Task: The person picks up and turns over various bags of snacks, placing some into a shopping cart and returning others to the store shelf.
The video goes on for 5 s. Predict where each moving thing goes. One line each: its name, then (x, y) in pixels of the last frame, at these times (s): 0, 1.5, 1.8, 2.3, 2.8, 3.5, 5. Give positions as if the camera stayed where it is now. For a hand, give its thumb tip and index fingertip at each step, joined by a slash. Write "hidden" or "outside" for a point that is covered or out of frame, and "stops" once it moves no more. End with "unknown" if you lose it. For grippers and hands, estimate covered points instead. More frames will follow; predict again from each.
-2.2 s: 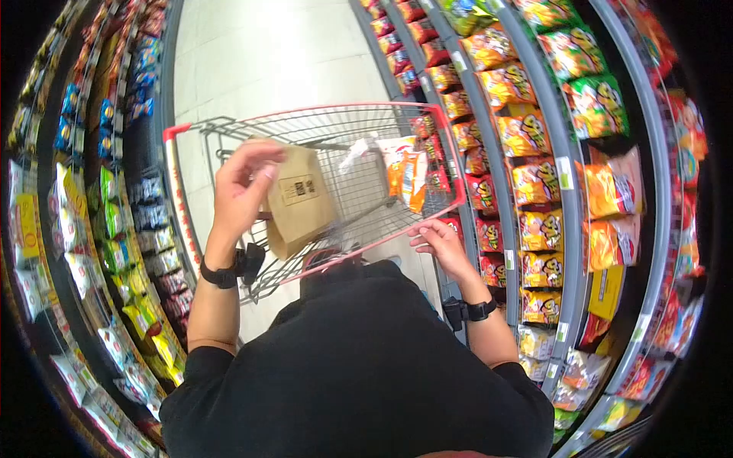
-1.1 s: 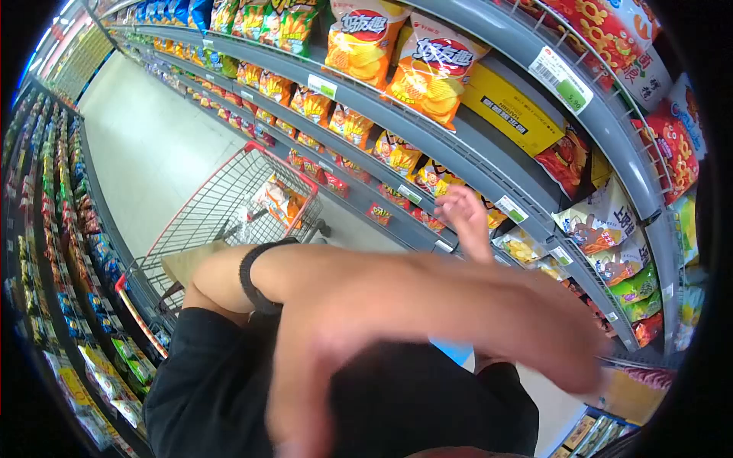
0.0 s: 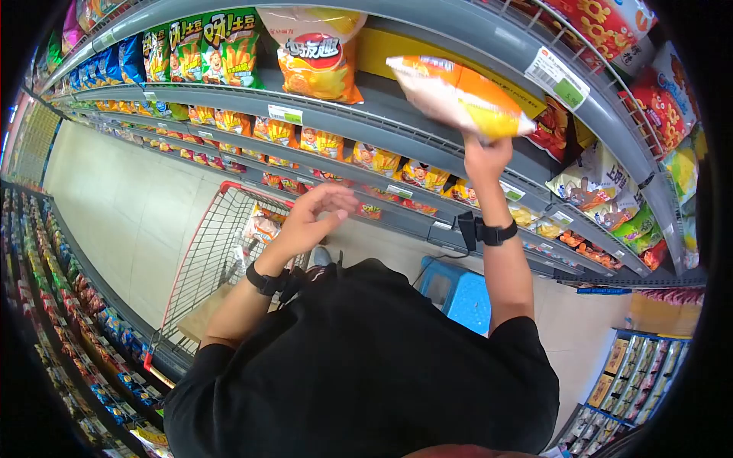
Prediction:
orange and white chip bag: (460, 97) (285, 289) (247, 325) (256, 322) (290, 297) (304, 240) (249, 265)
left hand: (343, 217)/(350, 193) (285, 347)/(259, 327) (231, 364)/(215, 345) (235, 375)/(224, 353) (266, 333)/(269, 317) (313, 282)/(292, 272) (238, 276)/(238, 272)
right hand: (464, 125)/(482, 111) (283, 324)/(281, 298) (252, 363)/(237, 331) (237, 353)/(237, 335) (290, 323)/(285, 318) (330, 284)/(322, 248) (341, 90)/(370, 65)

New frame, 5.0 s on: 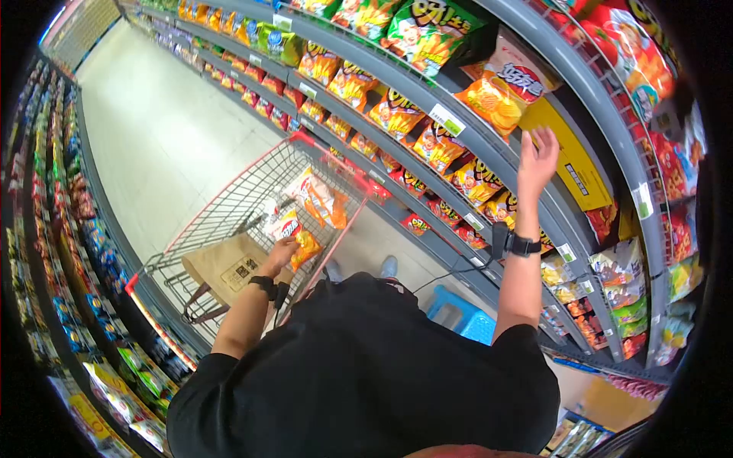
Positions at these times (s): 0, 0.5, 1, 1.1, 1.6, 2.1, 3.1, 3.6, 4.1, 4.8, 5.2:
orange and white chip bag: (293, 235) (275, 221) (275, 221) (275, 221) (275, 221) (275, 221) (275, 221) (275, 221) (275, 221) hidden hidden
orange and white chip bag: (507, 87) (508, 88) (494, 145) (437, 172) (373, 224) (411, 209) (400, 222) (360, 197) (291, 202) (273, 217) (280, 212)
left hand: (299, 245)/(295, 240) (309, 242)/(311, 236) (321, 232)/(319, 211) (330, 237)/(325, 201) (360, 244)/(346, 211) (392, 233)/(376, 211) (414, 217)/(406, 215) (347, 210)/(334, 197) (265, 205)/(273, 201) (254, 218)/(254, 220) (270, 219)/(272, 220)
right hand: (525, 134)/(546, 127) (516, 94)/(522, 94) (486, 173)/(507, 156) (435, 203)/(453, 178) (388, 246)/(381, 217) (431, 223)/(425, 208) (443, 213)/(426, 214) (371, 200)/(370, 184) (294, 198)/(295, 190) (317, 178)/(318, 175) (453, 51)/(474, 46)

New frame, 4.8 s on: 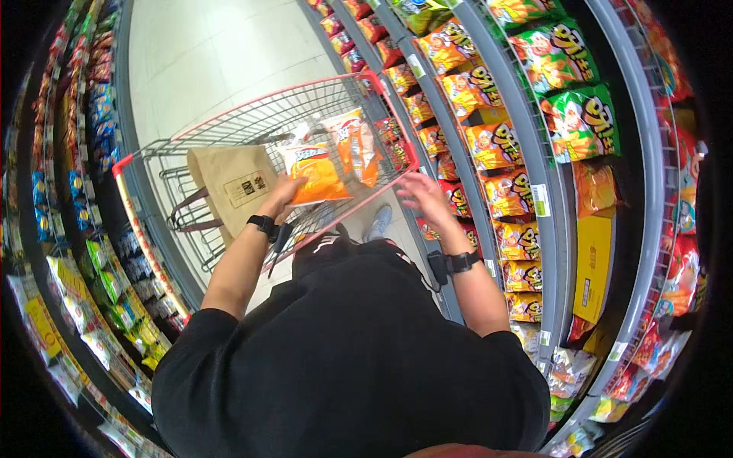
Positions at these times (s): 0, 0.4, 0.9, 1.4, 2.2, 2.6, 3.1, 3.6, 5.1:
orange and white chip bag: (313, 169) (322, 165) (319, 153) stops
green potato stick bag: (580, 124) (580, 124) (580, 126) (584, 183) (466, 279) (483, 295) (470, 298) (456, 292) (285, 180)
left hand: (306, 176)/(301, 174) (320, 182)/(318, 180) (359, 177)/(358, 172) (376, 182)/(381, 172) (467, 299)/(468, 264) (470, 312)/(479, 291) (480, 319)/(481, 295) (472, 294)/(469, 292) (274, 185)/(260, 182)
right hand: (409, 184)/(405, 176) (593, 165)/(605, 169) (586, 148)/(589, 144) (577, 211)/(591, 210) (480, 307)/(480, 277) (496, 311)/(497, 299) (500, 322)/(509, 298) (486, 311)/(475, 298) (476, 133)/(484, 116)

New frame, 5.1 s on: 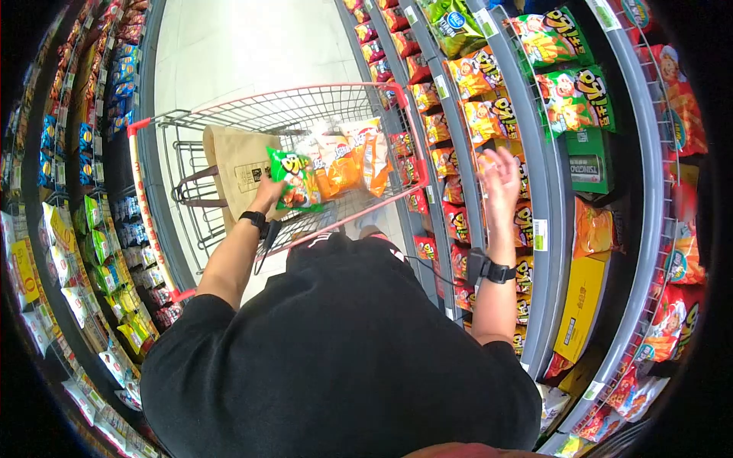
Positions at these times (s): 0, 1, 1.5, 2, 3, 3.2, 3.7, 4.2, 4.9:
green potato stick bag: (295, 179) (271, 154) stops
green potato stick bag: (575, 100) (594, 107) (451, 169) (455, 265) (466, 302) (465, 296) (458, 267) (456, 244) (357, 169)
left hand: (284, 181)/(271, 175) (334, 174)/(332, 167) (393, 201)/(392, 149) (456, 280)/(457, 246) (475, 336)/(485, 315) (481, 328)/(487, 303) (482, 300)/(476, 277) (463, 269)/(453, 241) (353, 166)/(352, 158)
right hand: (489, 164)/(499, 148) (581, 130)/(599, 135) (451, 207)/(469, 184) (475, 289)/(472, 267) (505, 325)/(509, 303) (507, 320)/(507, 300) (495, 300)/(486, 287) (486, 281)/(484, 266) (379, 185)/(384, 170)

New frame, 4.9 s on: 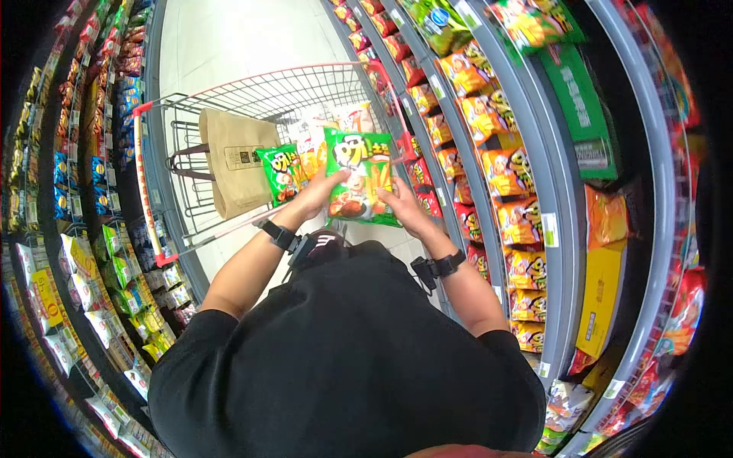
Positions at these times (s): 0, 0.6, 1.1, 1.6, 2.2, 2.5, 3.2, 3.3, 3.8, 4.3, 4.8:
green potato stick bag: (360, 174) (293, 161) stops
green potato stick bag: (534, 22) (534, 22) (537, 20) (544, 9) (381, 140) (414, 218) (475, 328) (469, 318) (445, 311) (435, 271) (380, 162)
left hand: (350, 173)/(350, 164) (280, 155)/(277, 153) (290, 157)/(290, 156) (294, 156)/(295, 153) (336, 162)/(333, 124) (402, 229)/(407, 185) (458, 351)/(481, 326) (465, 345)/(484, 316) (458, 318)/(457, 308) (431, 263)/(424, 249) (386, 164)/(385, 155)
right hand: (378, 189)/(384, 174) (384, 117)/(394, 109) (541, 27)/(561, 38) (534, 19)/(552, 22) (385, 161)/(393, 140) (421, 243)/(442, 211) (477, 350)/(489, 336) (467, 357)/(486, 339) (461, 341)/(453, 321) (447, 296)/(448, 279) (396, 205)/(400, 186)

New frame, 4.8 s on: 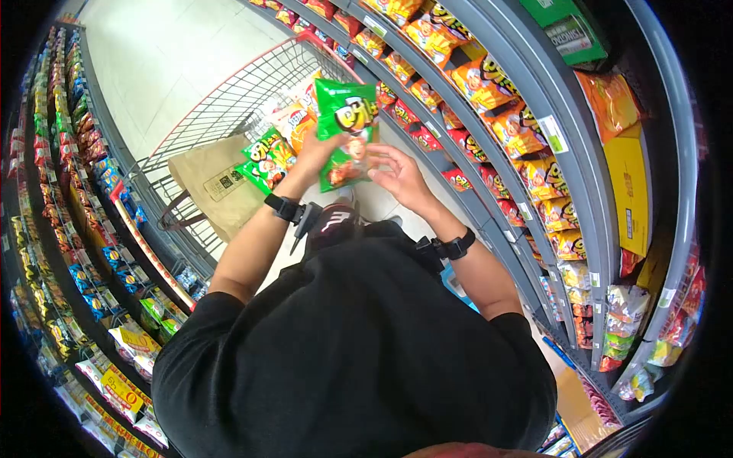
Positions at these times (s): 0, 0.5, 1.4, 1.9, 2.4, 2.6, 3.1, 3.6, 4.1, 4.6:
green potato stick bag: (345, 132) (288, 114) stops
yellow potato stick bag: (567, 245) (567, 245) (567, 245) (556, 240) (569, 258) (573, 276) (530, 265) (480, 250) (380, 198) (349, 194)
left hand: (347, 135)/(344, 124) (273, 117)/(275, 126) (475, 229)/(475, 218) (484, 246)/(483, 234) (499, 250)/(501, 239) (506, 258)/(509, 244) (537, 291)/(542, 262) (485, 259)/(476, 235) (398, 232)/(358, 197) (320, 211)/(319, 189)
right hand: (372, 174)/(369, 152) (418, 166)/(416, 160) (577, 260)/(583, 260) (583, 245)/(585, 243) (580, 277)/(583, 275) (578, 295)/(578, 294) (556, 290)/(561, 273) (510, 266)/(503, 250) (416, 257)/(415, 210) (357, 196)/(349, 190)

